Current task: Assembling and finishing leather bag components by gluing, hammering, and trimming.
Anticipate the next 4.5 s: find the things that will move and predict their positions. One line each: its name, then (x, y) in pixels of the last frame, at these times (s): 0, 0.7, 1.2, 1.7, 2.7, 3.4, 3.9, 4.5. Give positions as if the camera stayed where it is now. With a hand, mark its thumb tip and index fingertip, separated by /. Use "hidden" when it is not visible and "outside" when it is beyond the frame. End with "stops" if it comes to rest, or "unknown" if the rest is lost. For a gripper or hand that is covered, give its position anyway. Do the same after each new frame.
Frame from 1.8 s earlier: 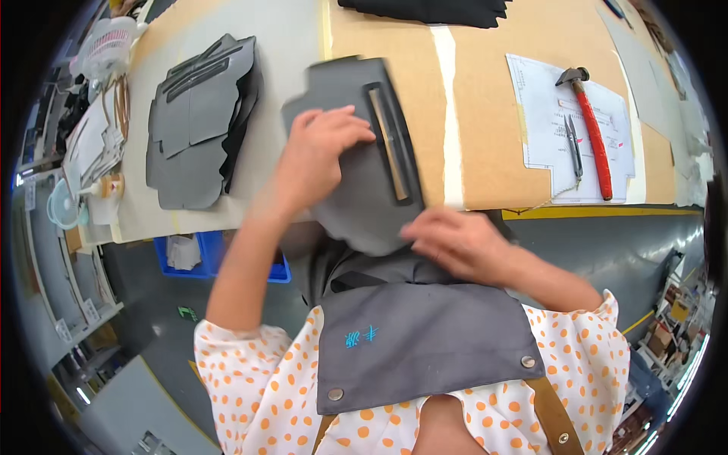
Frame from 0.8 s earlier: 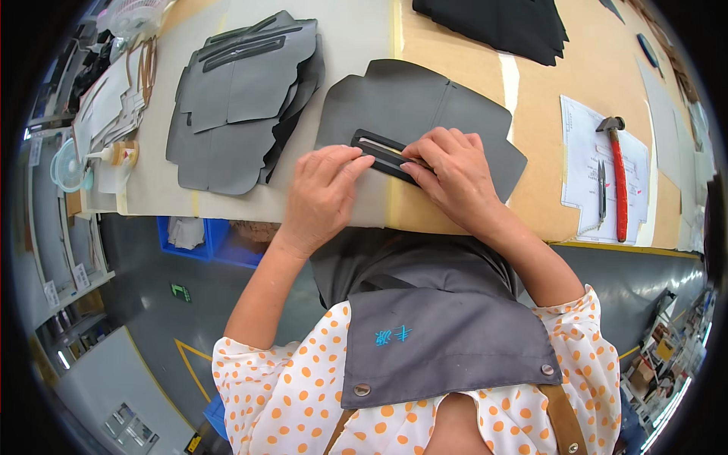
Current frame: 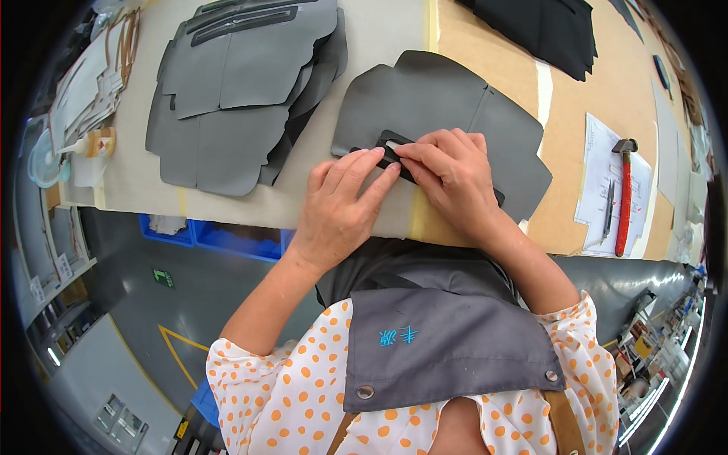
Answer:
left hand: (372, 189)/(393, 165) (361, 181)/(378, 169) (349, 186)/(363, 178) (340, 188)/(361, 179) (374, 147)/(357, 147) (368, 148)/(351, 146) (366, 151)/(353, 148) (351, 172)/(378, 151)
right hand: (409, 162)/(405, 152) (417, 181)/(399, 155) (414, 179)/(399, 154) (414, 178)/(398, 153) (408, 176)/(398, 154) (403, 178)/(392, 155) (406, 176)/(395, 159) (415, 175)/(394, 152)

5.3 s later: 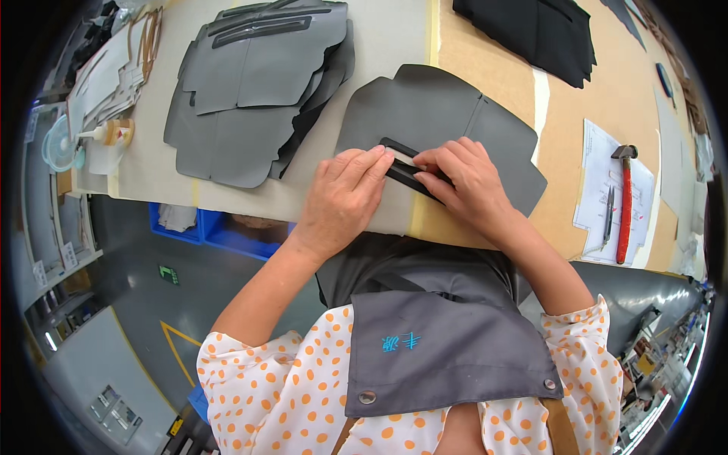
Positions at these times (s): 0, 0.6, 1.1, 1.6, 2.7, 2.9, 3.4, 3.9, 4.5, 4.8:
gray and black slotted leather panel: (444, 134) (443, 138) (441, 139) (442, 140) (443, 141) (441, 142) (444, 148) stops
left hand: (375, 180)/(392, 154) (368, 189)/(399, 168) (379, 197)/(404, 168) (381, 200)/(417, 179) (392, 210)/(425, 186) (403, 215)/(429, 186) (401, 218)/(428, 190) (402, 222)/(430, 198) stops
right hand: (423, 178)/(417, 160) (440, 191)/(418, 172) (437, 188)/(433, 173) (451, 197)/(432, 179) (461, 213)/(447, 188) (459, 213)/(446, 189) (462, 210)/(450, 194) (463, 220)/(448, 198) stops

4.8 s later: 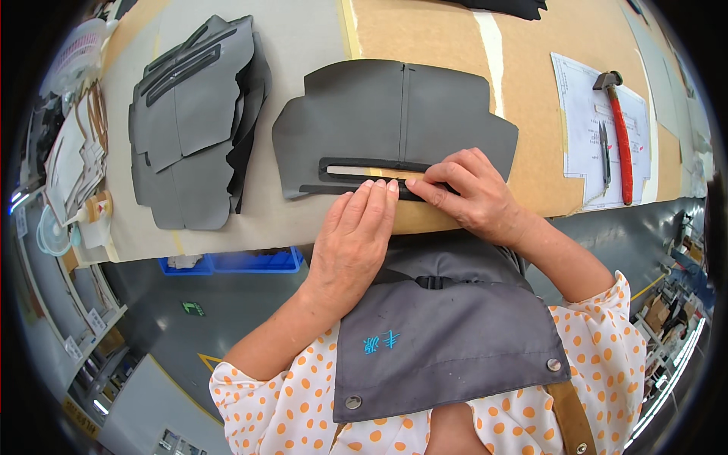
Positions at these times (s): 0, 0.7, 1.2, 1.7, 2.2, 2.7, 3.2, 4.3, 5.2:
gray and black slotted leather panel: (396, 130) (397, 129) (398, 130) (397, 131) (398, 131) (398, 131) (398, 132) (398, 133) (413, 116)
left hand: (373, 222)/(392, 184) (367, 219)/(398, 181) (371, 220)/(408, 182) (391, 221)/(414, 181) (404, 223)/(426, 186) (413, 224)/(432, 187) (421, 227)/(440, 188) (395, 223)/(416, 190) (355, 182)/(354, 151)
right hand: (440, 201)/(416, 181) (433, 190)/(419, 176) (450, 194)/(426, 181) (457, 194)/(438, 179) (464, 201)/(443, 185) (475, 201)/(450, 185) (481, 204)/(458, 186) (485, 205)/(465, 189) (617, 140)/(610, 131)

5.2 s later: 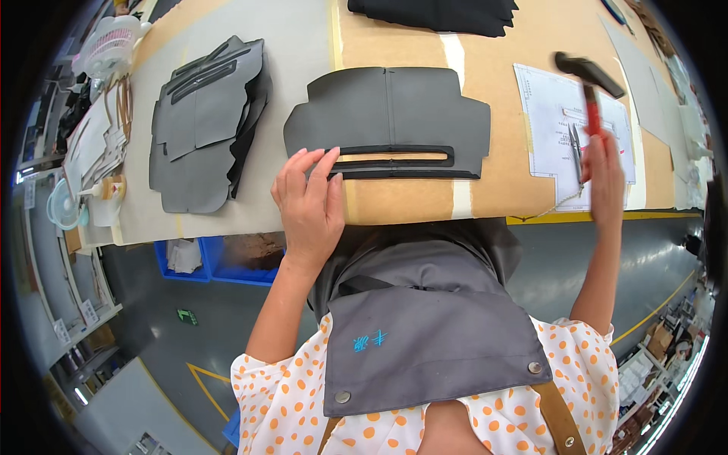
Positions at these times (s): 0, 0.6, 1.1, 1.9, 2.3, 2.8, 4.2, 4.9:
gray and black slotted leather panel: (388, 123) (392, 121) (396, 119) (394, 122) (395, 124) (394, 125) (398, 136) (396, 134)
red-handled hammer: (594, 125) (453, 156) (440, 174) (435, 165) (464, 163) (473, 169) (607, 144) (607, 144)
left hand: (336, 179)/(336, 150) (342, 169)/(338, 144) (343, 170)/(337, 146) (338, 169)/(337, 143) (341, 170)/(339, 147) (336, 172)/(338, 148) (365, 205)/(387, 176) (361, 205)/(384, 176)
right hand: (589, 138)/(584, 133) (467, 184)/(452, 135) (470, 196)/(449, 154) (456, 189)/(431, 145) (469, 190)/(452, 141) (497, 190)/(481, 154) (421, 200)/(399, 172) (434, 195)/(421, 163)

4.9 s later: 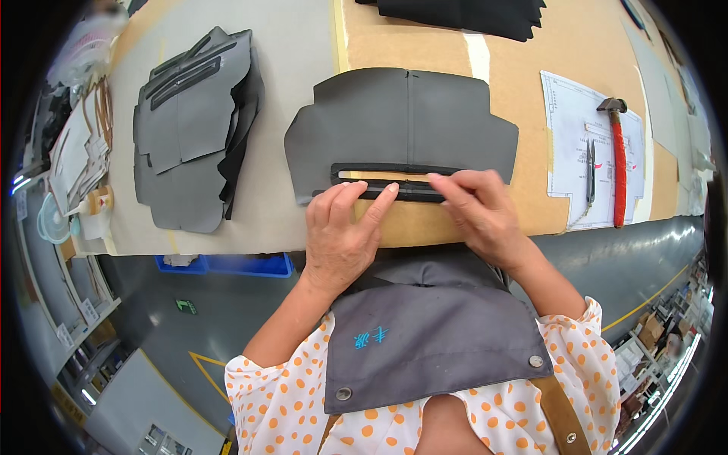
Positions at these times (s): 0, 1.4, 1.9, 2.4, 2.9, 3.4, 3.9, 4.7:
gray and black slotted leather panel: (403, 135) outside stops
gray and black slotted leather panel: (188, 111) (188, 111) (188, 111) (194, 111) (207, 94) (202, 100) (169, 102) (403, 182)
right hand: (444, 210)/(434, 180) (546, 7)/outside (307, 47)/(296, 37) (239, 43)/(261, 27) (254, 39)/(267, 27) (245, 16)/(253, 14) (209, 79)/(207, 73) (473, 205)/(478, 172)

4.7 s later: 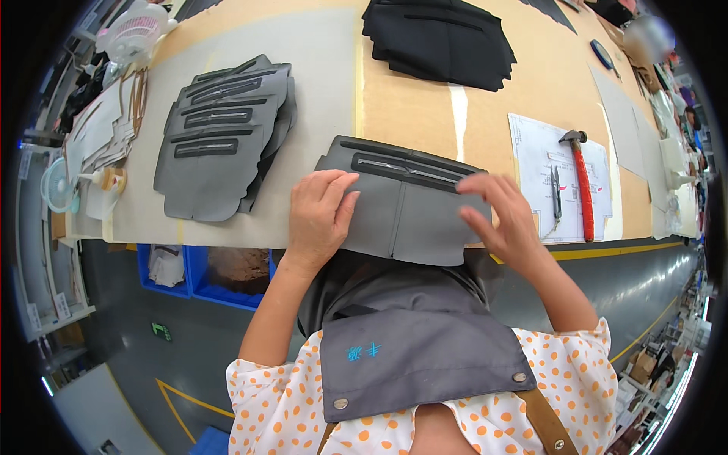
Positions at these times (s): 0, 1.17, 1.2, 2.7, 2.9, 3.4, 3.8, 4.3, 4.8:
gray and black slotted leather panel: (400, 200) (381, 161) (381, 160) (363, 171) (359, 174) (363, 177) (363, 176) (367, 179) (373, 185)
left hand: (351, 194)/(351, 175) (355, 194)/(359, 160) (354, 194)/(359, 160) (330, 159)/(349, 135) (329, 160)/(354, 136) (338, 169)/(366, 141) (343, 170)/(374, 143) (360, 174)/(381, 148) (369, 181)/(390, 153)
right hand: (458, 214)/(461, 187) (385, 164)/(367, 148) (384, 165)/(366, 148) (390, 153)/(371, 139) (393, 154)/(381, 138) (400, 158)/(395, 147) (410, 166)/(394, 152) (415, 171)/(401, 151) (422, 176)/(405, 159)

